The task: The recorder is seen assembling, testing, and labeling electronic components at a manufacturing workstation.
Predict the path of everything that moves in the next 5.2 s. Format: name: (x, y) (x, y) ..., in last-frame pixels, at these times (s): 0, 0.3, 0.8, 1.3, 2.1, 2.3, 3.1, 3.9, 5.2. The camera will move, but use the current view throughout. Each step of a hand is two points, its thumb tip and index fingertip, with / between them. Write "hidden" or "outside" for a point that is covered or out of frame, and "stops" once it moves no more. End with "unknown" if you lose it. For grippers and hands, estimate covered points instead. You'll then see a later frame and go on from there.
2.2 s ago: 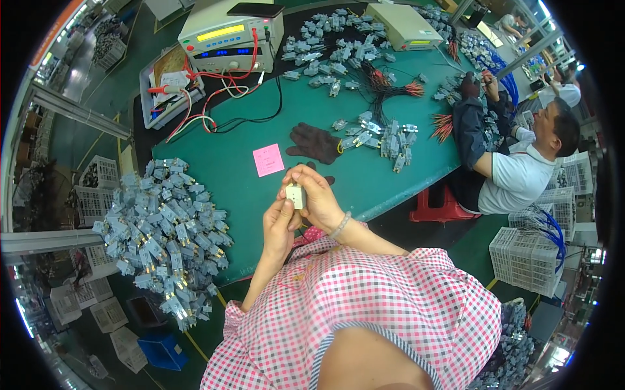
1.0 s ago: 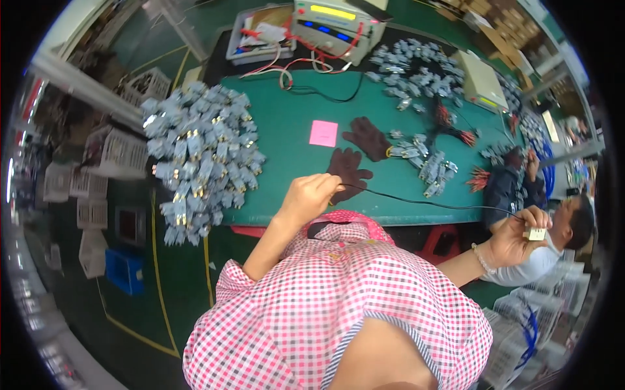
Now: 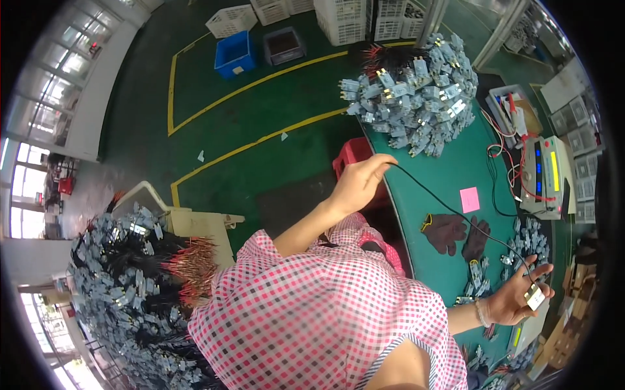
cream thermostat switch with black lead: (534, 297) (496, 328) outside outside outside outside outside outside (319, 110)
left hand: (389, 168)/(397, 161) (390, 175)/(401, 164) (419, 264)/(425, 274) (327, 320)/(323, 326) outside outside outside outside (311, 107)/(336, 101)
right hand: (537, 317)/(550, 297) (509, 361)/(525, 345) outside (255, 384)/(261, 386) outside outside outside outside (345, 257)/(347, 247)

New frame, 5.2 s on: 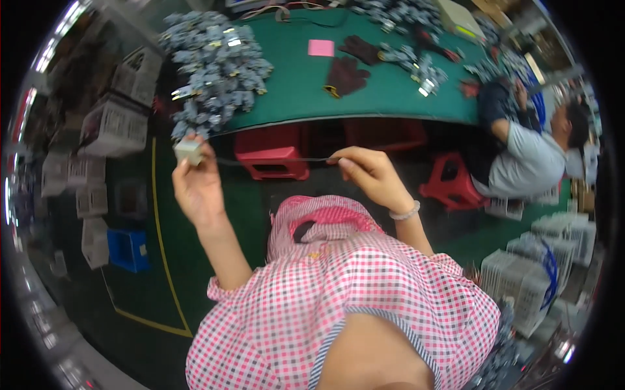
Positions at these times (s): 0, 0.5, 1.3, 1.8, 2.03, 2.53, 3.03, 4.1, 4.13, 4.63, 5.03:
cream thermostat switch with black lead: (188, 152) (78, 270) (54, 195) (61, 171) (72, 156) (94, 131) hidden hidden hidden (51, 122) (50, 119)
grey metal thermostat with black lead: hidden hidden hidden hidden hidden hidden hidden (55, 127) (53, 127) (44, 133) (44, 131)
creased pink paper label: hidden hidden hidden hidden hidden (82, 130) (82, 130) (60, 121) (58, 121) (50, 126) (49, 123)
left hand: (185, 161)/(188, 138) (84, 276)/(80, 268) (54, 199)/(54, 197) (63, 178)/(66, 177) (77, 154)/(79, 155) (95, 156)/(96, 154) (96, 153)/(98, 153) (57, 131)/(63, 126) (55, 130)/(61, 125) (47, 128)/(50, 123) (46, 127)/(49, 122)
right hand: (343, 165)/(335, 161) (148, 196)/(143, 195) (89, 150)/(88, 151) (79, 144)/(77, 144) (84, 131)/(85, 130) (94, 134)/(94, 135) (94, 148)/(94, 149) (54, 133)/(55, 135) (54, 134)/(55, 135) (50, 140)/(50, 138) (49, 138)/(50, 136)

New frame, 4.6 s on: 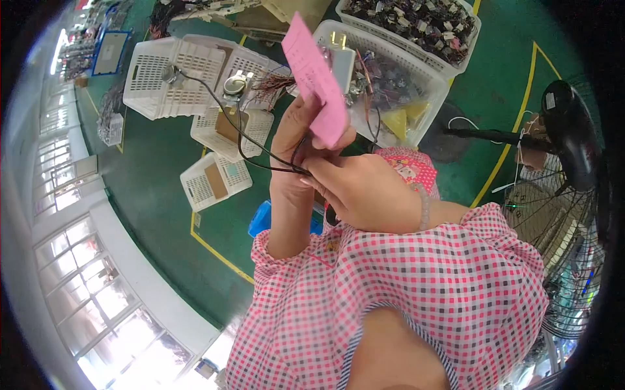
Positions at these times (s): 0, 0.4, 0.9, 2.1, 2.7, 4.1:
cream thermostat switch with black lead: (340, 68) (346, 54) hidden (395, 113) (393, 103) hidden
grey metal thermostat with black lead: (234, 87) (249, 85) (237, 84) (444, 98) (436, 106) hidden
creased pink paper label: (315, 80) (321, 66) (342, 50) (425, 116) (405, 129) hidden
left hand: (302, 96)/(335, 80) (309, 98)/(341, 70) (278, 86)/(323, 73) (355, 186)/(355, 175) (316, 164)/(321, 155) (377, 134)/(380, 132)
right hand: (318, 188)/(315, 171) (319, 184)/(322, 169) (342, 167)/(337, 158) (422, 108)/(417, 122) (419, 117)/(422, 136) (453, 73)/(462, 101)

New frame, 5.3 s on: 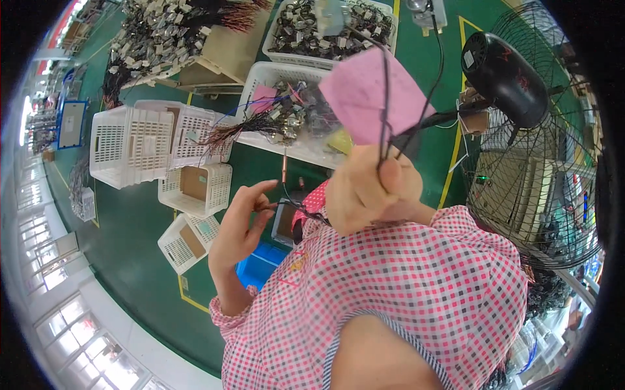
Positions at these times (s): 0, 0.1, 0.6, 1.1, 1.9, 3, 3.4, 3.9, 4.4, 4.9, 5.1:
cream thermostat switch with black lead: (330, 18) (351, 19) (306, 26) (276, 44) hidden (542, 333) (557, 300) (555, 265) stops
grey metal thermostat with black lead: (427, 12) (440, 15) (402, 2) hidden hidden (545, 339) (563, 300) (563, 261) (560, 251) stops
creased pink paper label: (376, 96) (395, 96) (357, 97) (353, 164) (486, 327) (531, 336) (548, 304) (550, 270) stops
left hand: (268, 210)/(275, 193) (271, 214)/(282, 188) (262, 212)/(279, 199) (291, 227)/(308, 215) (485, 317)/(494, 300) (529, 330)/(528, 329) (544, 296)/(545, 293) (547, 263)/(547, 258) (570, 205)/(569, 201) (559, 172)/(558, 168) (554, 163)/(553, 158)
right hand: (397, 153)/(391, 198) (415, 164)/(403, 210) (388, 206)/(388, 234) (300, 242)/(341, 246) (468, 355)/(461, 356) (526, 344)/(523, 345) (548, 306)/(545, 310) (550, 269)/(548, 274) stops

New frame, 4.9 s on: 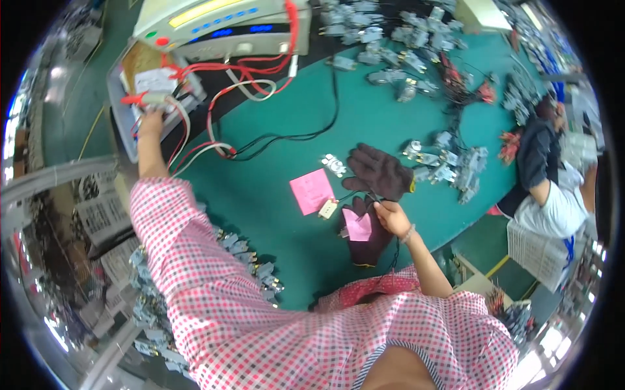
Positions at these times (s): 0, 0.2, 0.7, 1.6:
cream thermostat switch with black lead: (328, 209) (326, 211) (328, 210) (388, 297)
grey metal thermostat with black lead: (334, 165) (332, 168) (335, 168) (408, 267)
creased pink paper label: (357, 225) (355, 227) (356, 227) (405, 296)
black pen: hidden hidden (113, 125) (454, 297)
left hand: (159, 115)/(161, 111) (148, 123)/(150, 117) (128, 127)/(122, 126) (429, 312)/(428, 298)
right hand: (376, 202)/(381, 217) (373, 204)/(376, 217) (375, 204)/(378, 219) (438, 308)/(435, 308)

